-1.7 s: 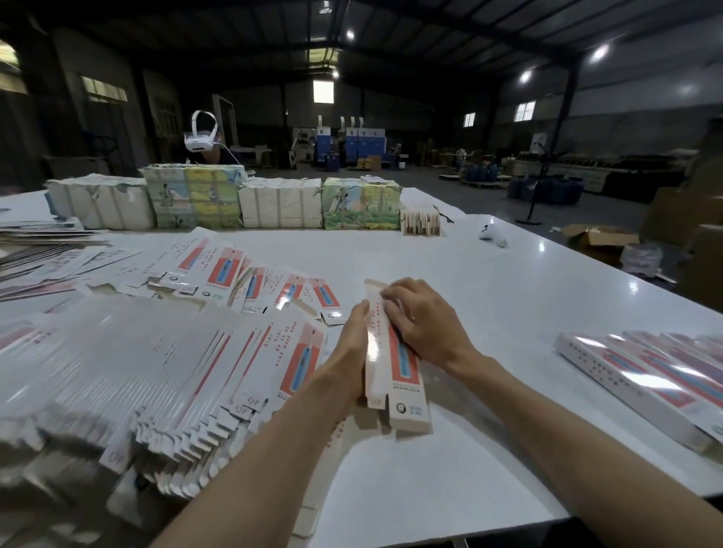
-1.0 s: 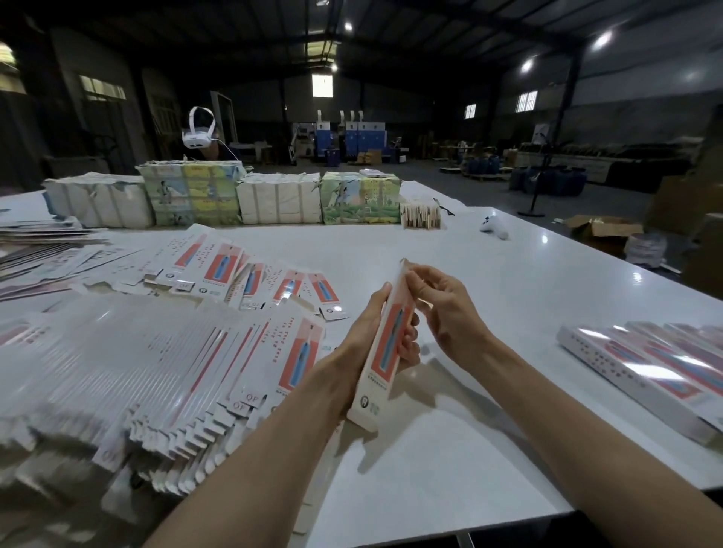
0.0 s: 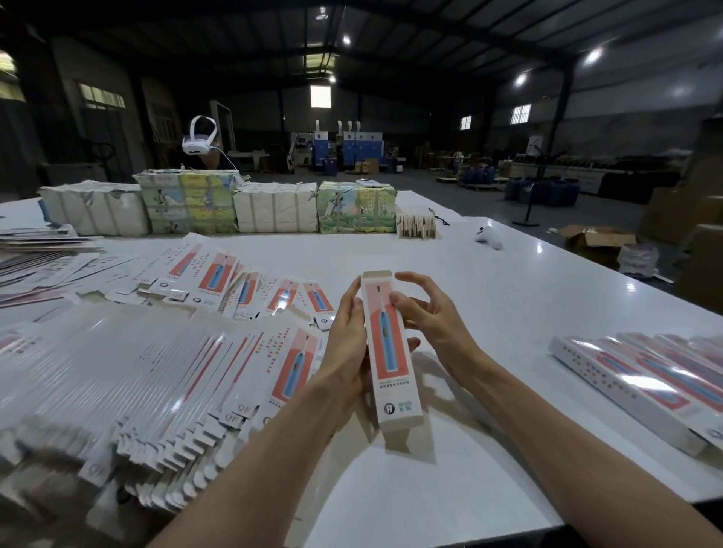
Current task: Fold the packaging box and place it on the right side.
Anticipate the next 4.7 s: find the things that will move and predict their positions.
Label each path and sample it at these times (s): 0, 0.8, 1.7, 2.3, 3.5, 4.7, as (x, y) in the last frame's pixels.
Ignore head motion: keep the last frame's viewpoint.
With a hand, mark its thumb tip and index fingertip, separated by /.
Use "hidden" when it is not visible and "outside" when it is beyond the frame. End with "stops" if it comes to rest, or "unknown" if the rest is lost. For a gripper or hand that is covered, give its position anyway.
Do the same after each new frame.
white and red toothbrush box: (390, 348) (386, 362) (389, 372) (387, 374) (382, 348) (635, 395)
left hand: (364, 297)/(362, 280) (411, 336)/(375, 293) (423, 351)/(393, 295) (423, 348)/(392, 291) (357, 293)/(364, 308) (428, 374)/(444, 379)
right hand: (392, 289)/(396, 276) (394, 298)/(388, 296) (410, 294)/(399, 297) (412, 298)/(397, 300) (371, 312)/(377, 320) (551, 353)/(562, 332)

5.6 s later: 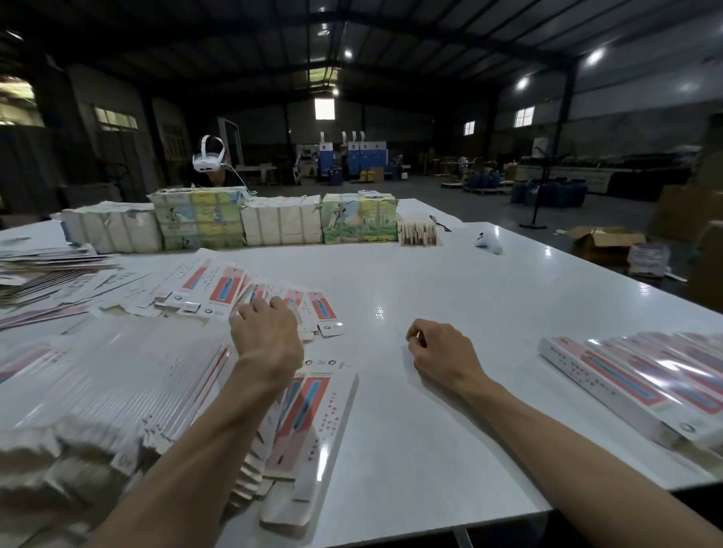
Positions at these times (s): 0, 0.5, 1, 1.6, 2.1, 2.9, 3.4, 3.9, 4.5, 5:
white and red toothbrush box: (262, 379) (359, 329) (391, 362) (389, 365) (396, 358) (393, 369) (400, 377) (401, 381) (394, 373) (394, 372)
left hand: (299, 355)/(271, 315) (372, 299)/(362, 310) (370, 309)/(394, 336) (392, 307)/(415, 341) (370, 307)/(383, 315) (425, 346)/(388, 296) (435, 359)/(408, 311) (434, 363)/(403, 306) (424, 353)/(390, 301) (424, 344)/(386, 299)
right hand: (420, 339)/(413, 344) (425, 324)/(413, 327) (407, 311)/(401, 308) (409, 302)/(406, 305) (402, 308)/(410, 289) (408, 305)/(403, 301) (424, 308)/(413, 303) (425, 306)/(414, 307) (412, 309)/(405, 303) (410, 309)/(403, 303)

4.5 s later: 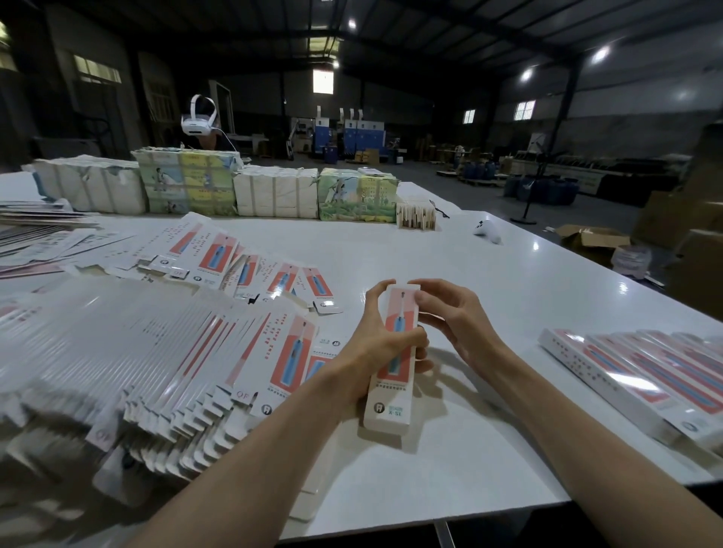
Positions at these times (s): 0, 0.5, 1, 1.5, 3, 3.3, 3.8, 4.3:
white and red toothbrush box: (395, 357) (396, 356) (400, 343) (466, 320) (606, 372) stops
white and red toothbrush box: (282, 357) (282, 357) (282, 357) (282, 357) (292, 381) (268, 377) (356, 295) (409, 347)
left hand: (428, 338)/(395, 282) (428, 329)/(390, 280) (374, 283)/(387, 301) (423, 312)/(435, 328) (336, 338)/(295, 309) (301, 354)/(261, 307) (363, 285)/(363, 272) (404, 325)/(397, 302)
right hand: (418, 292)/(410, 285) (416, 291)/(408, 285) (398, 303)/(397, 309) (444, 325)/(458, 293) (440, 320)/(432, 315) (439, 320)/(431, 315) (439, 320)/(428, 316) (434, 303)/(429, 297)

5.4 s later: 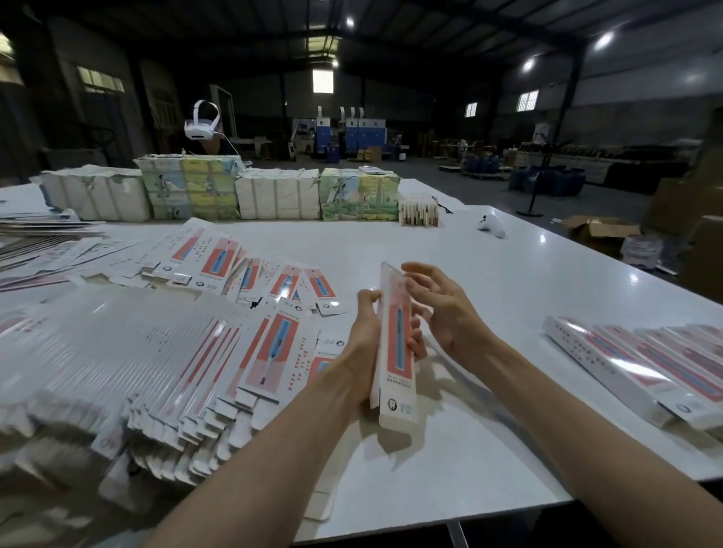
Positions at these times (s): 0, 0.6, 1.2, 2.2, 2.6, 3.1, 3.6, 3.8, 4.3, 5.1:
white and red toothbrush box: (395, 345) (403, 340) (400, 351) (405, 365) (406, 365) (396, 359) (407, 350) (402, 338) (433, 327) (619, 367)
left hand: (388, 292)/(413, 321) (374, 281)/(374, 260) (432, 325)/(391, 277) (441, 343)/(410, 290) (443, 345)/(409, 277) (430, 334)/(395, 282) (424, 313)/(404, 308) (379, 285)/(387, 301) (414, 291)/(430, 310) (433, 354)/(448, 360)
right hand: (404, 280)/(400, 276) (407, 282)/(412, 266) (408, 292)/(405, 284) (427, 285)/(419, 288) (430, 287)/(420, 289) (410, 291)/(405, 285) (412, 288)/(411, 278) (405, 295)/(398, 297) (418, 329)/(430, 301) (520, 321)/(531, 310)

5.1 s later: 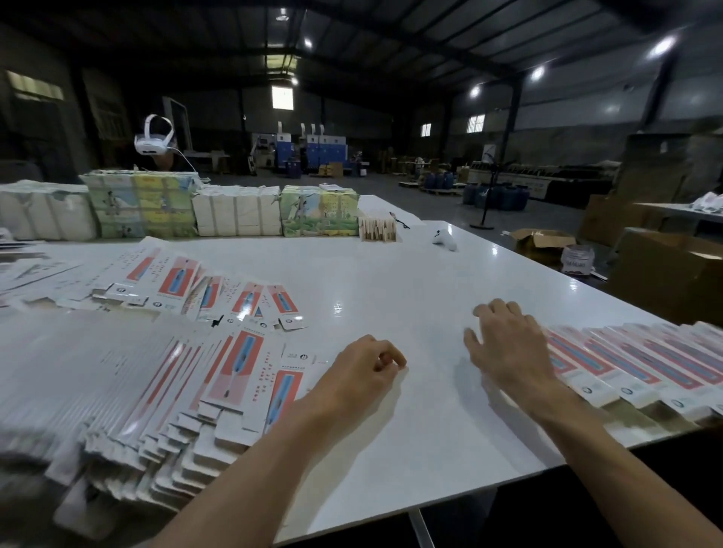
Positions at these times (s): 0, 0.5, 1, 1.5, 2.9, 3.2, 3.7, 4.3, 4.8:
white and red toothbrush box: (242, 364) (242, 364) (230, 376) (300, 310) (352, 333) (362, 353) (360, 357) (352, 345) (362, 349)
left hand: (390, 360)/(404, 366) (325, 332)/(317, 319) (264, 353)/(233, 316) (320, 279)/(311, 293) (345, 308)/(355, 312) (365, 324)/(369, 324) (349, 303)/(380, 332) (334, 300)/(369, 316) (366, 290)/(356, 283)
right hand: (466, 326)/(475, 316) (404, 327)/(400, 330) (402, 328)/(392, 331) (401, 329)/(390, 333) (387, 297)/(386, 326) (377, 287)/(374, 272) (375, 298)/(373, 305) (367, 301)/(372, 283) (372, 293)/(371, 281)

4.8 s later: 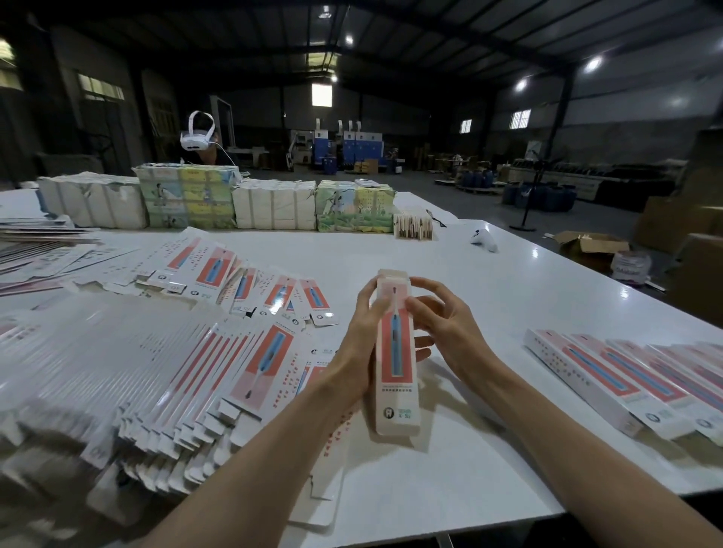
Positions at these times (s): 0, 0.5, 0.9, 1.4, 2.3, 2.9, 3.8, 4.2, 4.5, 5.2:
white and red toothbrush box: (395, 353) (389, 362) (392, 371) (397, 376) (386, 371) (390, 342) (608, 379) (569, 375) stops
white and red toothbrush box: (269, 363) (269, 363) (269, 363) (269, 363) (269, 363) (269, 363) (269, 363) (269, 363) (269, 363) (271, 339)
left hand: (403, 290)/(391, 282) (420, 344)/(388, 293) (433, 353)/(404, 302) (432, 361)/(404, 292) (418, 346)/(386, 293) (382, 298)/(386, 309) (429, 373)/(449, 375) (409, 340)/(423, 341) (361, 320)/(340, 307) (289, 334)/(274, 306)
right hand: (408, 293)/(408, 280) (425, 288)/(415, 288) (427, 302)/(410, 296) (426, 302)/(414, 302) (409, 306)/(402, 298) (371, 336)/(393, 331) (508, 342)/(525, 331) (438, 318)/(436, 313) (440, 325)/(432, 325) (435, 328)/(425, 329)

